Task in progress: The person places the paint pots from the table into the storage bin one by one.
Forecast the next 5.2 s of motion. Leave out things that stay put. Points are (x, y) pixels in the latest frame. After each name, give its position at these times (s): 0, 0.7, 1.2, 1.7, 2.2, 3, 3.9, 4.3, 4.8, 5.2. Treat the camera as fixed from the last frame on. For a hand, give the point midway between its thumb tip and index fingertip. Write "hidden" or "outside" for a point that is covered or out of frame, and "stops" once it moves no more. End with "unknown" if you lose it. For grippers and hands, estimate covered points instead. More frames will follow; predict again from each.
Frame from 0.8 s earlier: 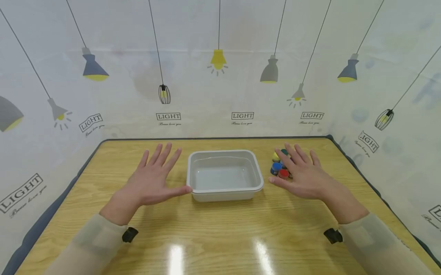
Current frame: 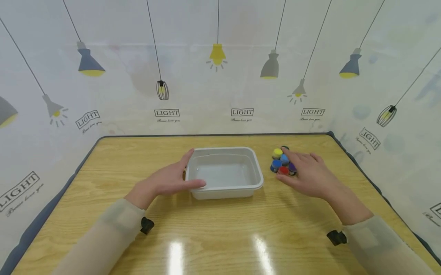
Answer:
orange-lidded paint pot: hidden hidden hidden (315, 173) (315, 173) (317, 172) (300, 159) (273, 157) (243, 159) (227, 163)
right hand: (276, 161) (282, 162) (292, 160) (309, 157) (314, 165) (312, 168) (293, 157) (268, 156) (241, 159) (226, 162)

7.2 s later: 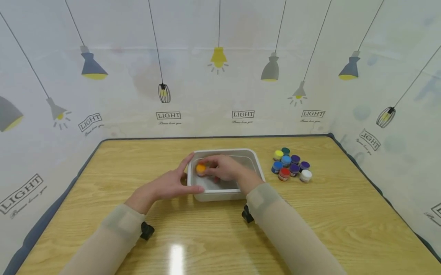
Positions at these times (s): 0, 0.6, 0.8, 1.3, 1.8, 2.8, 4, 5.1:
white-lidded paint pot: (306, 176) (306, 176) (306, 176) (306, 176) (306, 176) (306, 176) (305, 176) (281, 162)
right hand: (202, 167) (203, 167) (203, 167) (204, 159) (219, 153) (292, 157) (302, 173) (279, 160)

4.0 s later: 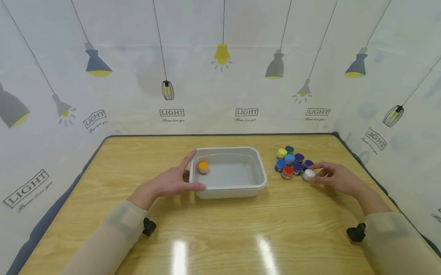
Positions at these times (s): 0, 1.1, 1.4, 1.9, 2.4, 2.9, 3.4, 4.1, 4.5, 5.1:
white-lidded paint pot: (309, 175) (285, 161) (264, 159) (236, 161) (219, 166) (208, 171) (206, 177) stops
right hand: (305, 172) (283, 159) (263, 158) (236, 160) (219, 165) (209, 169) (207, 175) (206, 173) (206, 172) (207, 169)

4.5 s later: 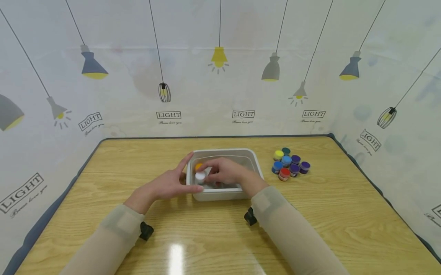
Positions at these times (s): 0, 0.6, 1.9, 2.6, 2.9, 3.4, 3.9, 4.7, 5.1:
purple-lidded paint pot: (305, 167) (305, 167) (305, 167) (304, 168) (305, 167) (306, 168) (306, 169) (299, 157) (268, 158)
right hand: (203, 174) (204, 170) (301, 165) (300, 163) (300, 163) (302, 164) (303, 166) (295, 156) (266, 158)

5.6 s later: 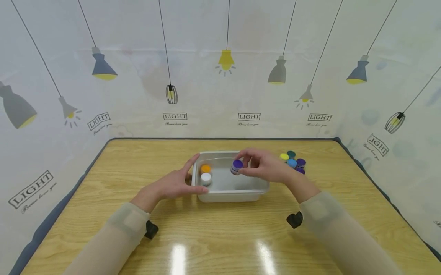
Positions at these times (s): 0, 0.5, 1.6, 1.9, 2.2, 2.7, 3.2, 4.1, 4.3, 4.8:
purple-lidded paint pot: (237, 167) (213, 174) (206, 181) (207, 183) stops
right hand: (237, 166) (214, 171) (208, 179) (207, 182) (208, 183) (208, 185) (208, 183) (253, 158) (269, 157) (295, 163)

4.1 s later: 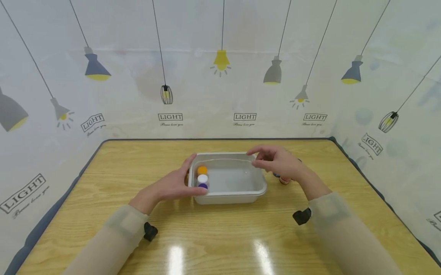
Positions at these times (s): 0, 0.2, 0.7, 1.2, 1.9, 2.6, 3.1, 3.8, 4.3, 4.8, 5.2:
purple-lidded paint pot: (296, 174) (296, 174) (296, 174) (296, 174) (295, 173) (301, 172) (290, 167) (249, 166) (225, 168) (215, 169) (215, 171)
right hand: (249, 158) (265, 158) (290, 163) (294, 169) (291, 171) (297, 168) (287, 165) (249, 164) (226, 165) (216, 167) (215, 169)

